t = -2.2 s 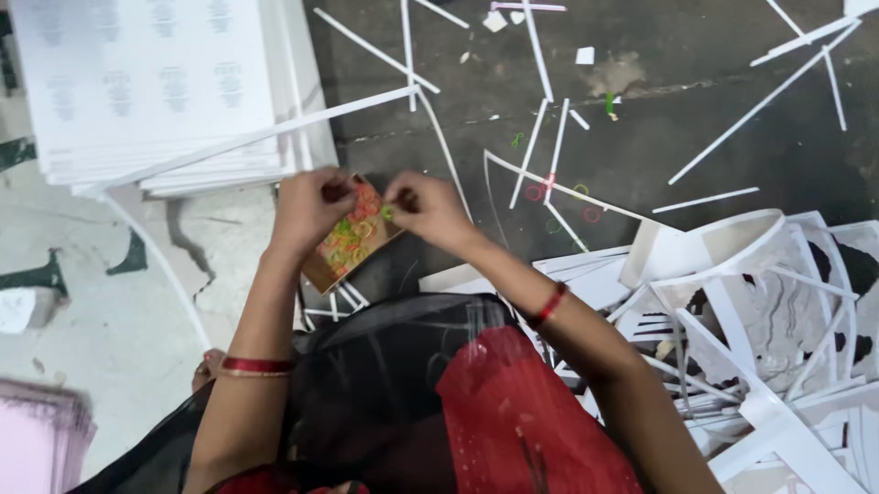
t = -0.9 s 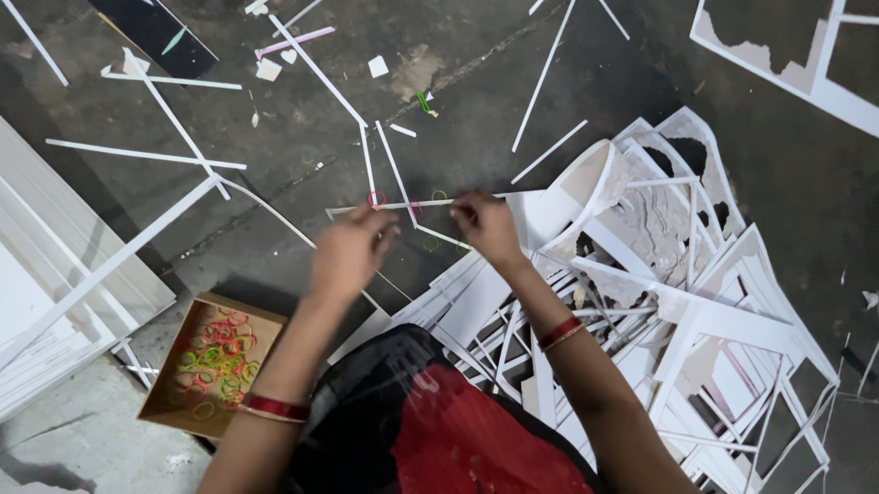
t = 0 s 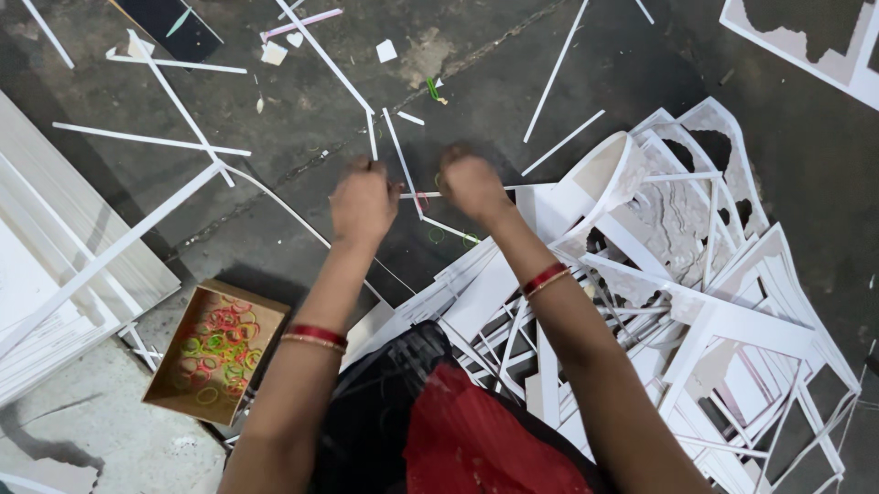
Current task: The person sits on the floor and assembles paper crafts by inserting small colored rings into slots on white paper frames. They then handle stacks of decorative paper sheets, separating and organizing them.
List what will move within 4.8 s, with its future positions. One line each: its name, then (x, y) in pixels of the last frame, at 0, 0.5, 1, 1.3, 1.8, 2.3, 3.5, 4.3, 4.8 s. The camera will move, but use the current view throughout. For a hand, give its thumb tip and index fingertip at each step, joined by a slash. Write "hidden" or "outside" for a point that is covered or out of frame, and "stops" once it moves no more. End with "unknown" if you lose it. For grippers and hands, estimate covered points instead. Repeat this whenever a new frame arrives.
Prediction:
small cardboard box of rubber bands: (216, 351) (216, 351) (216, 351) (216, 351) (216, 351) (216, 351) (216, 351) (216, 351) (285, 255)
bunch of green rubber bands: (441, 180) (486, 221) (514, 177) (488, 175) (457, 179) (245, 254) hidden hidden hidden
red rubber band: (400, 176) (402, 172) (336, 196) (296, 210) (229, 234) hidden hidden hidden hidden
red rubber band: (420, 203) (420, 203) (420, 203) (420, 203) (420, 203) (420, 203) (455, 163) (402, 136) hidden
green rubber band: (433, 88) (433, 88) (433, 88) (433, 88) (433, 88) (433, 88) hidden (180, 294) hidden
left hand: (392, 187)/(380, 181) (384, 181)/(385, 173) (431, 189)/(430, 180) (436, 180)/(433, 172) (238, 248)/(226, 246) (226, 282)/(218, 258) (454, 55)/(456, 42) (227, 270)/(211, 265) (298, 293)/(265, 289)
right hand: (448, 178)/(451, 165) (473, 227)/(474, 222) (493, 200)/(496, 204) (466, 210)/(469, 201) (468, 208)/(462, 201) (322, 225)/(307, 213) (461, 176)/(457, 167) (407, 137)/(415, 130) (325, 205)/(325, 191)

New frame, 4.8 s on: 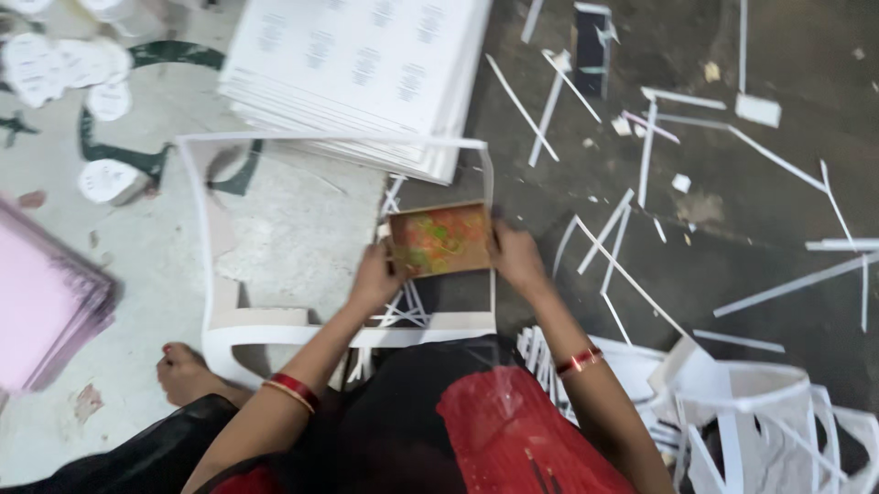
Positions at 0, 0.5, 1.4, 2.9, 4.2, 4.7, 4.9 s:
small cardboard box of rubber bands: (439, 240) (410, 244) outside hidden hidden hidden hidden
left hand: (412, 267)/(396, 244) (376, 273)/(347, 241) (335, 113)/(312, 47) (337, 244)/(363, 200) (368, 440)/(404, 438) (398, 471)/(428, 462) unknown
right hand: (486, 236)/(494, 229) (489, 237)/(500, 180) (408, 273)/(407, 230) outside outside outside outside

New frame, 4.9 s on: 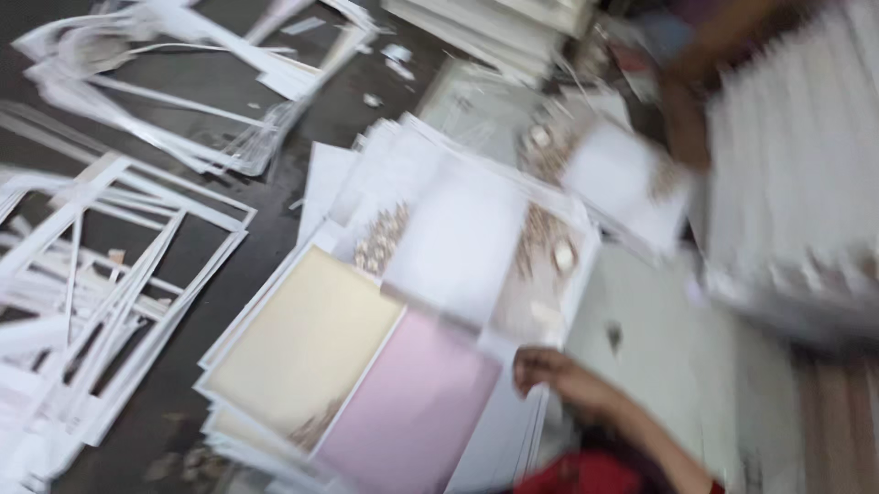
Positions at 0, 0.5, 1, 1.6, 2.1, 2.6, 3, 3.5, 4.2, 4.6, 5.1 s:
batch of pink, cream and floral printed sheets: (412, 309) (412, 309) (412, 309) (412, 309) (412, 309) (412, 309) (393, 309) (407, 301) (401, 300) (423, 310) (436, 321)
right hand: (525, 373)/(523, 377) (456, 227)/(457, 234) (548, 335)/(534, 331) (554, 416)/(536, 416) (532, 213)/(530, 210) (511, 199)/(516, 183) (459, 190)/(475, 171) (452, 179)/(472, 158) (463, 170)/(472, 156) (481, 169)/(491, 160) (486, 165)/(498, 159)

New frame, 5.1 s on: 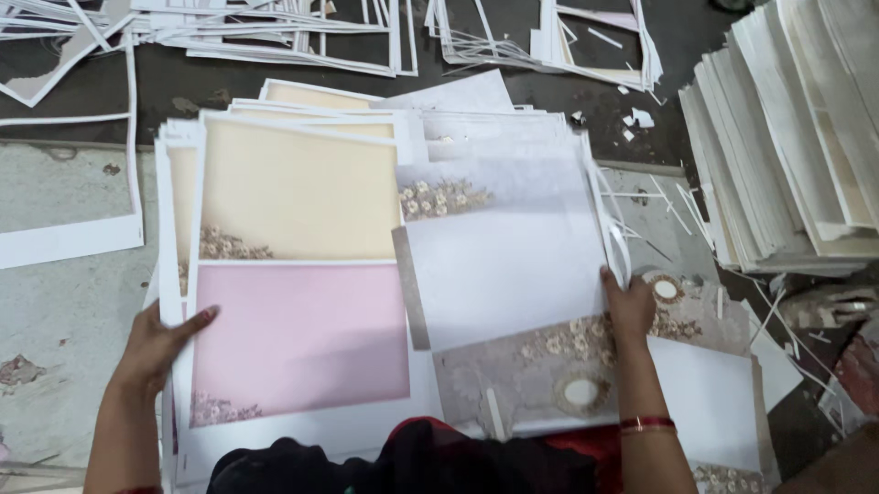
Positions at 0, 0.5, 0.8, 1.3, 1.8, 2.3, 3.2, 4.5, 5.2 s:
batch of pink, cream and floral printed sheets: (407, 281) (408, 262) (410, 262) (407, 249) (408, 256) (402, 269) (382, 314) (379, 289) (365, 294)
left hand: (218, 313)/(201, 294) (239, 282)/(179, 269) (248, 272)/(191, 269) (231, 198)/(216, 198) (176, 306)/(154, 284) (136, 305)/(115, 277) (282, 254)/(191, 122) (436, 172)/(438, 152) (437, 146)/(425, 148)
right hand: (602, 270)/(620, 284) (580, 263)/(602, 275) (585, 259)/(604, 271) (585, 259)/(608, 270) (571, 146)/(625, 113) (506, 119)/(525, 98) (523, 214)/(537, 161) outside (554, 163)/(563, 132)

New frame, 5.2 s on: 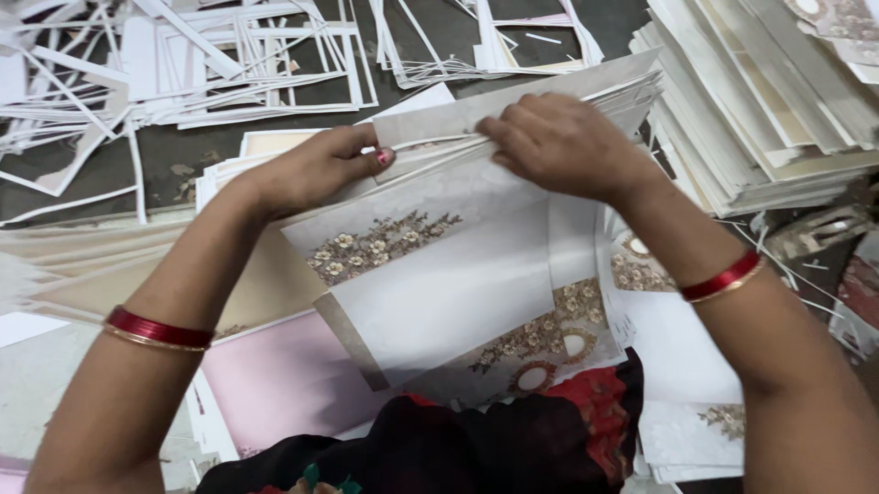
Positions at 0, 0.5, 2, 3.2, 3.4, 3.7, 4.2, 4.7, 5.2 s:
batch of pink, cream and floral printed sheets: (350, 295) (358, 288) (342, 282) (352, 273) (358, 266) (359, 278) (353, 270) (351, 281) (338, 294)
bunch of white paper trim strips: (433, 143) hidden (472, 126) (500, 102) (506, 110) (473, 84) (472, 47) (498, 99) (455, 76)
left hand: (390, 161)/(385, 166) (365, 159)/(369, 178) (345, 144)/(318, 139) (381, 130)/(370, 142) (383, 134)/(369, 147) (386, 150)/(376, 156) (381, 114)/(370, 129) (351, 98)/(344, 109) (224, 159)/(170, 77)
right hand: (491, 155)/(491, 128) (615, 124)/(626, 97) (588, 97)/(608, 111) (579, 54)/(586, 46) (560, 122)/(570, 68) (517, 76)/(526, 69) (527, 138)/outside (411, 202)/(432, 174) (447, 198)/(476, 178)

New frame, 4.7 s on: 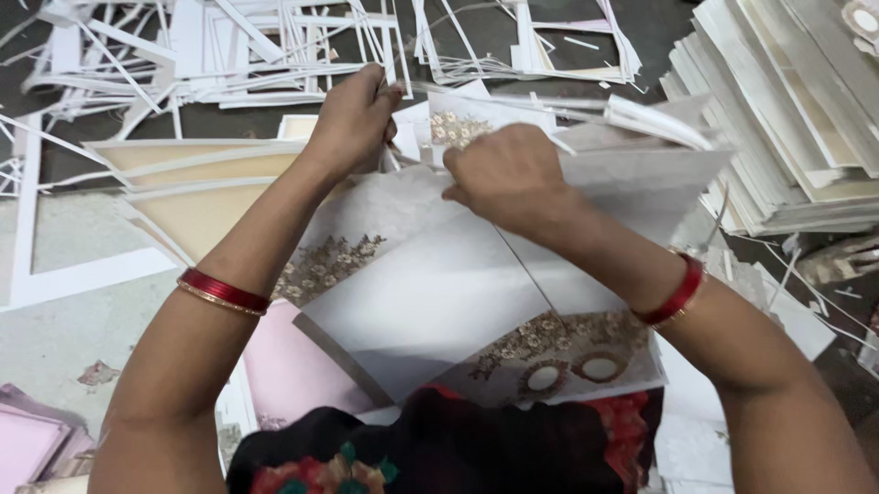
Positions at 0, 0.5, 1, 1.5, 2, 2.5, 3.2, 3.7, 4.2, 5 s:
batch of pink, cream and floral printed sheets: (385, 274) (373, 285) (381, 286) (389, 296) (383, 280) (386, 300) (395, 269) (404, 273) (389, 274) (412, 277)
bunch of white paper trim strips: (549, 107) (510, 81) hidden hidden hidden hidden hidden hidden hidden hidden
left hand: (401, 95)/(392, 105) (274, 145)/(231, 62) (331, 224)/(340, 214) (338, 254)/(342, 229) (332, 236)/(284, 220) (336, 233)/(331, 199) (424, 190)/(415, 178) (418, 203)/(418, 190) (402, 178)/(397, 184) (415, 207)/(412, 191)
right hand: (452, 202)/(475, 176) (489, 201)/(520, 184) (516, 195)/(533, 175) (549, 188)/(537, 158) (542, 177)/(542, 164) (549, 250)/(545, 242) (535, 184)/(536, 166) (557, 189)/(556, 168) (520, 161)/(533, 114) (546, 208)/(556, 189)

